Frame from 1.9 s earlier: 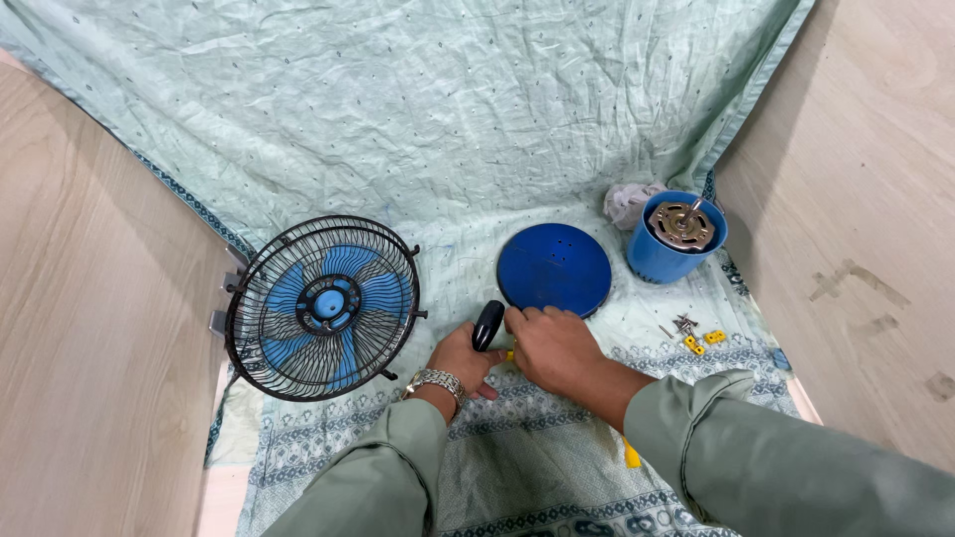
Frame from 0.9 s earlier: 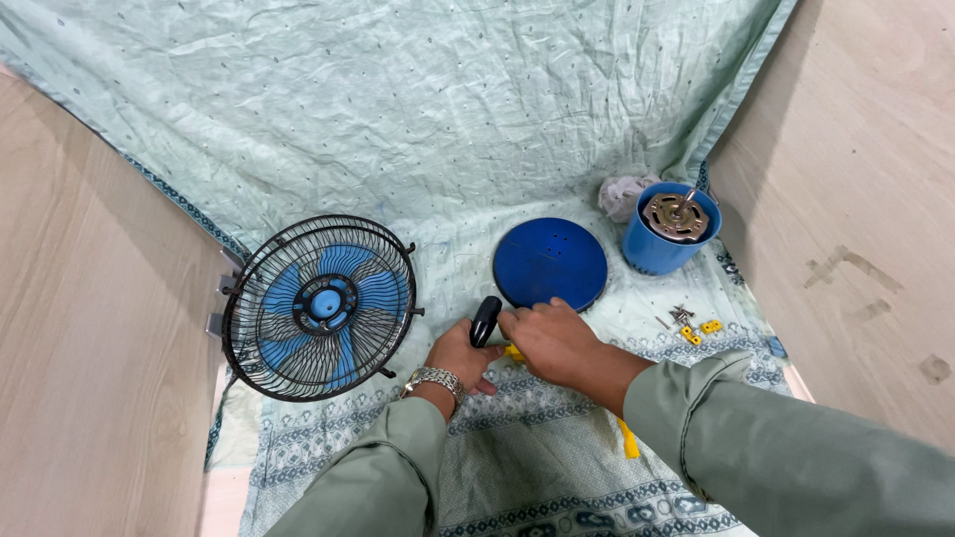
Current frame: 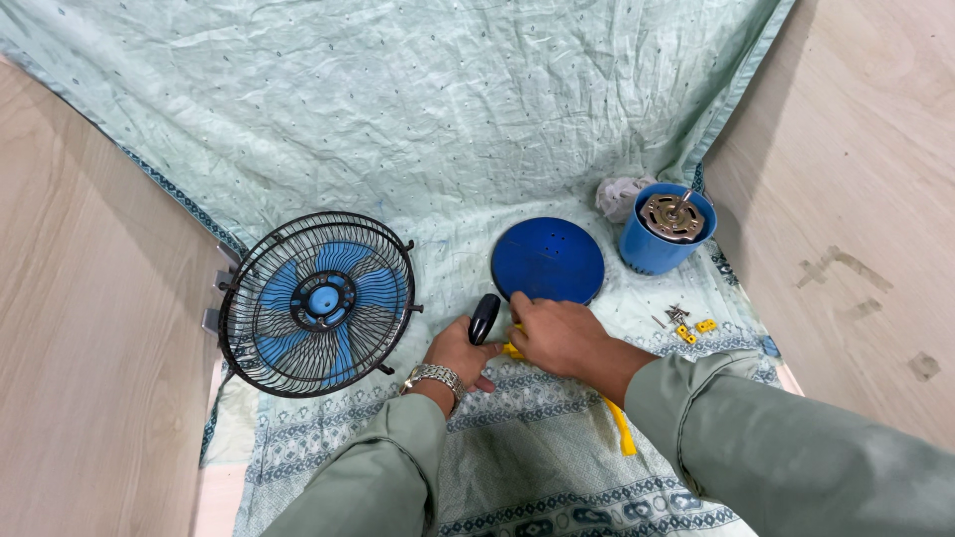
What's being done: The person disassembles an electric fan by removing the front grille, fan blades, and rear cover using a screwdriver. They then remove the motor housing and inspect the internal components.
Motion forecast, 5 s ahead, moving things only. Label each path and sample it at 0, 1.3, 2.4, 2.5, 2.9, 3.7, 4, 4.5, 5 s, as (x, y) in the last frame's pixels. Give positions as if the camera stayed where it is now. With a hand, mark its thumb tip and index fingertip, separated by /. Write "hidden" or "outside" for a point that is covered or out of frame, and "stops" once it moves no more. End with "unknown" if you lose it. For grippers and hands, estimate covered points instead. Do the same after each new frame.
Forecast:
black-handled screwdriver: (482, 322) (483, 323) (481, 322) (480, 321) (481, 321) (479, 322) (480, 321) (526, 301) (541, 271)
yellow curved fan bracket: (512, 349) (512, 351) (510, 349) (513, 347) (512, 348) (527, 338) (527, 338) (542, 347) (536, 337)
small metal screw: hidden hidden hidden hidden hidden (664, 302) (685, 291) hidden hidden
left hand: (502, 346)/(488, 337) (502, 349)/(488, 338) (499, 347)/(487, 337) (499, 346)/(485, 336) (500, 346)/(486, 338) (499, 345)/(484, 336) (498, 345)/(483, 336) (550, 323)/(537, 314) (553, 381)/(517, 313)
right hand: (516, 336)/(526, 320) (510, 338)/(521, 328) (520, 341)/(518, 323) (528, 345)/(514, 321) (511, 336)/(518, 327) (660, 307)/(656, 301) (677, 291)/(661, 284) (532, 274)/(524, 275) (538, 241)/(542, 215)

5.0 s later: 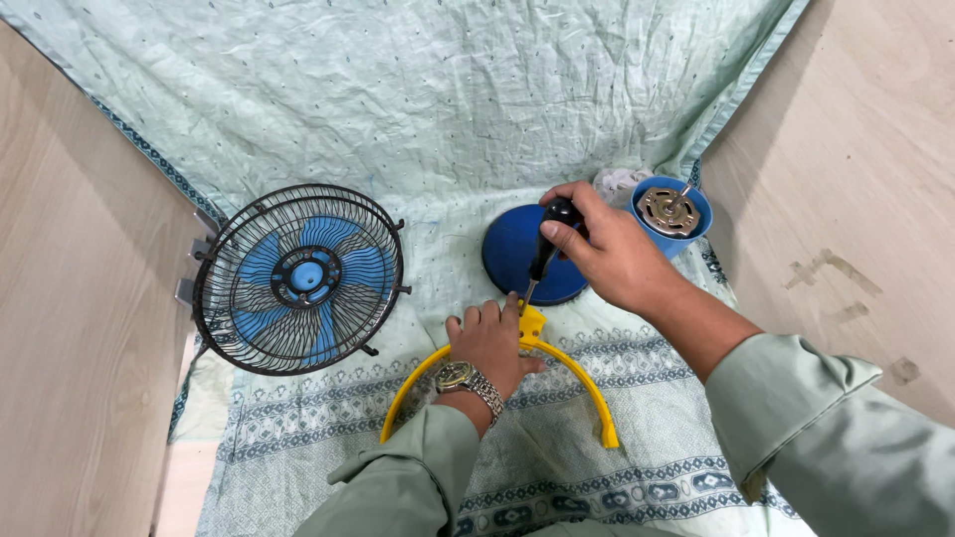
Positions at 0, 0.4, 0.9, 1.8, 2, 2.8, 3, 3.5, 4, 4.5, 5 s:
black-handled screwdriver: (543, 257) (571, 211) (583, 208) (610, 249) (572, 267) (544, 276) (542, 282) (534, 288) (520, 282) (541, 275) (534, 283)
yellow curved fan bracket: (530, 325) (500, 291) (454, 253) (533, 330) (530, 331) (535, 336) (534, 338) (533, 337) (536, 348) stops
left hand: (543, 369)/(511, 299) (492, 312)/(483, 288) (437, 263)/(455, 269) (518, 345)/(526, 314) (528, 345)/(516, 318) (523, 337)/(519, 313) (525, 337)/(519, 312) (525, 337)/(519, 314) (549, 286)/(542, 267) (552, 295)/(552, 267) (558, 297)/(556, 269)
right hand: (543, 225)/(548, 199) (619, 163)/(616, 153) (650, 166)/(642, 167) (644, 215)/(643, 197) (579, 250)/(580, 221) (526, 258)/(529, 239) (530, 266)/(541, 253) (519, 249)/(499, 203) (497, 264)/(485, 182) (552, 291)/(541, 262) (518, 283)/(533, 260)

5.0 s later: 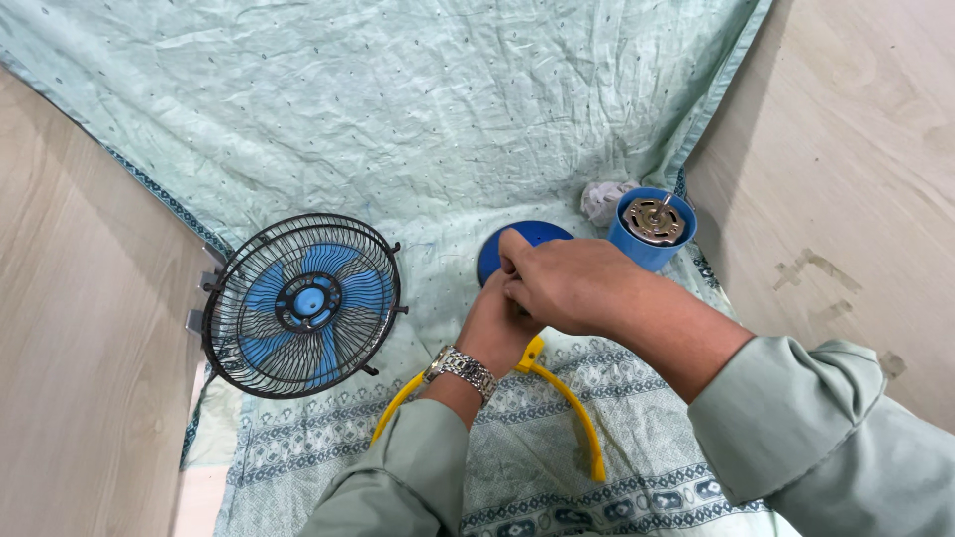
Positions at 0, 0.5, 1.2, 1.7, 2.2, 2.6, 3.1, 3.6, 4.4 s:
left hand: (552, 305)/(549, 278) (545, 306)/(521, 289) (544, 293)/(529, 277) (533, 298)/(528, 277) (538, 290)/(533, 270) (536, 297)/(516, 272) (537, 302)/(514, 286) (533, 298)/(519, 282) (539, 306)/(529, 288)
right hand: (510, 290)/(524, 269) (513, 273)/(542, 262) (524, 269)/(546, 260) (529, 296)/(505, 263) (541, 291)/(518, 273) (508, 272)/(530, 257) (503, 270)/(515, 252) (535, 306)/(523, 304) (511, 306)/(470, 253)

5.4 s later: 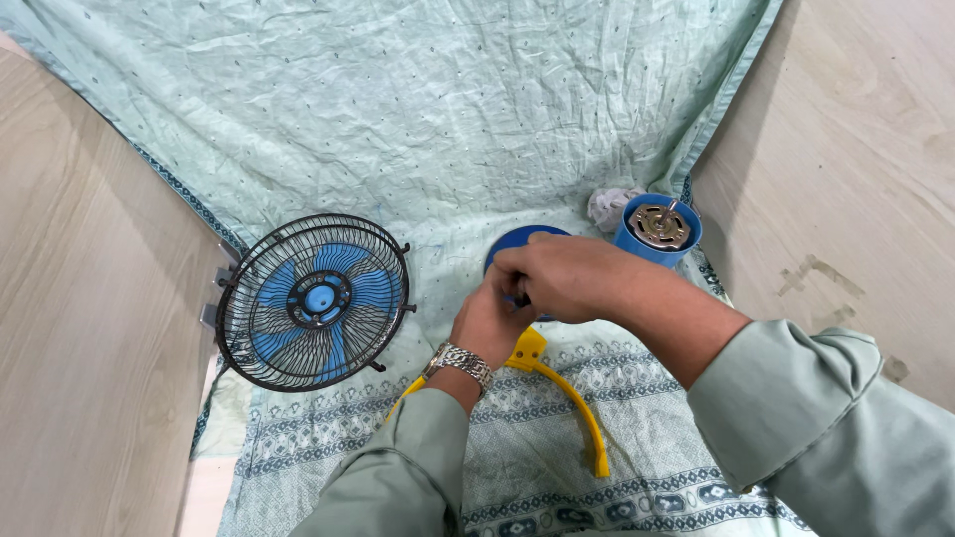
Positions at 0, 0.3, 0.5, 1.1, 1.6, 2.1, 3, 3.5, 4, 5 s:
black-handled screwdriver: (519, 294) (518, 279) (509, 293) (515, 286) (519, 291) (516, 287) (513, 269) (504, 287) (507, 292) (521, 285)
round blue fan base: (518, 243) (518, 243) (518, 243) (518, 243) (518, 243) (518, 243) (518, 243) (518, 243) (504, 237) (476, 237)
left hand: (535, 311)/(515, 283) (533, 304)/(526, 290) (531, 302)/(516, 279) (538, 306)/(517, 285) (542, 306)/(522, 292) (524, 302)/(517, 287) (524, 301)/(517, 273) (532, 308)/(507, 279) (533, 308)/(511, 288) (506, 368)/(500, 337)
right hand: (522, 299)/(510, 295) (500, 286)/(485, 269) (497, 261)/(516, 251) (499, 266)/(525, 249) (493, 270)/(498, 240) (511, 287)/(487, 282) (492, 288)/(467, 227) (556, 309)/(545, 307) (560, 279)/(560, 262) (498, 259)/(497, 227)

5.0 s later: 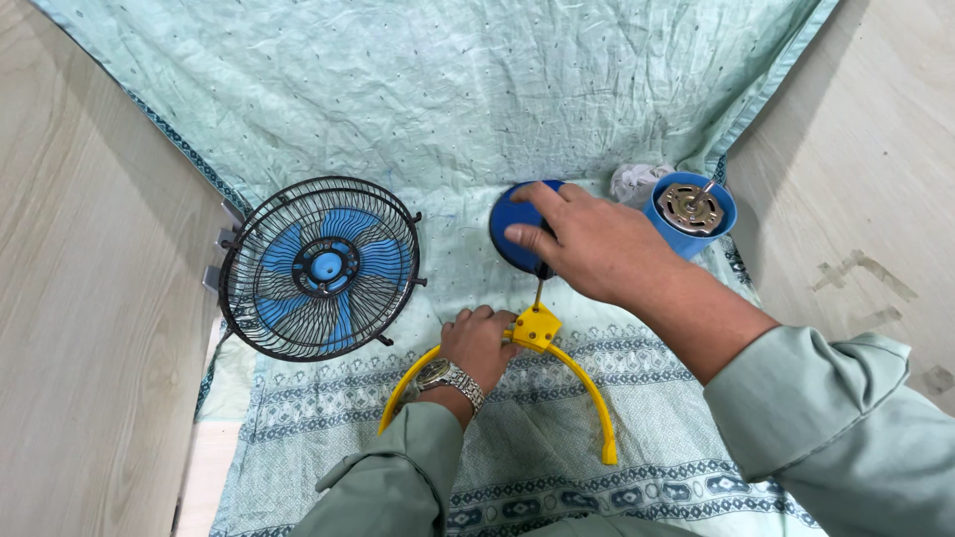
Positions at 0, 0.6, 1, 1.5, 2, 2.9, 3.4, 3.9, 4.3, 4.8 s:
black-handled screwdriver: (543, 268) (542, 274) (522, 266) (523, 267) (529, 261) (622, 270) (572, 278) (567, 269) stops
yellow curved fan bracket: (534, 330) (541, 328) (525, 315) (524, 312) (524, 313) (479, 265) (496, 291) (494, 303) (501, 300) (514, 325)
left hand: (519, 351)/(514, 318) (554, 346)/(520, 318) (536, 330)/(505, 304) (543, 334)/(506, 306) (542, 335)/(507, 305) (462, 235)/(491, 243) (480, 267)/(488, 278) (495, 293)/(497, 285) (487, 277)/(496, 283) (521, 310)/(508, 318)
right hand: (522, 242)/(521, 205) (528, 242)/(509, 201) (504, 237)/(494, 202) (513, 233)/(496, 194) (516, 227)/(511, 199) (673, 228)/(674, 229) (597, 323)/(590, 308) (532, 315)/(519, 305) (551, 297)/(554, 287) (667, 308)/(669, 300)

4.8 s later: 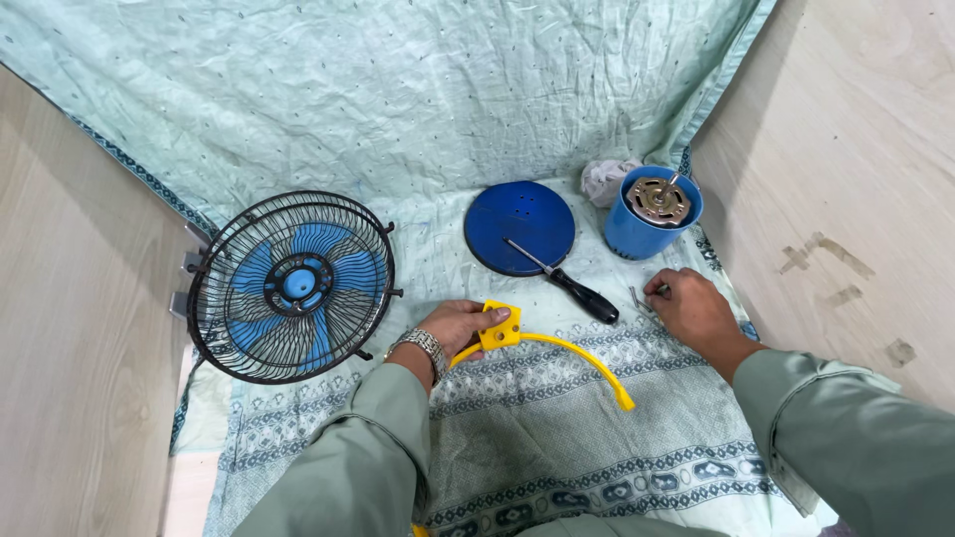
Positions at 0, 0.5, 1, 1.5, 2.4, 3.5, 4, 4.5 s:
black-handled screwdriver: (563, 280) (563, 280) (563, 280) (563, 280) (563, 280) (604, 247) (575, 260) (567, 265)
yellow curved fan bracket: (500, 327) (502, 329) (502, 328) (511, 328) (512, 237) (524, 311) (524, 303) (524, 298)
left hand: (506, 312)/(494, 319) (499, 325)/(501, 316) (488, 323)/(494, 318) (500, 323)/(504, 324) (508, 225)/(487, 216) (525, 334)/(528, 291) (529, 322)/(529, 280) (529, 318)/(529, 277)
right hand: (650, 301)/(652, 294) (582, 310)/(571, 300) (507, 362)/(498, 292) (509, 356)/(506, 304) (531, 277)/(557, 205) (635, 248)/(639, 237) (595, 227)/(593, 211) (577, 243)/(569, 221)

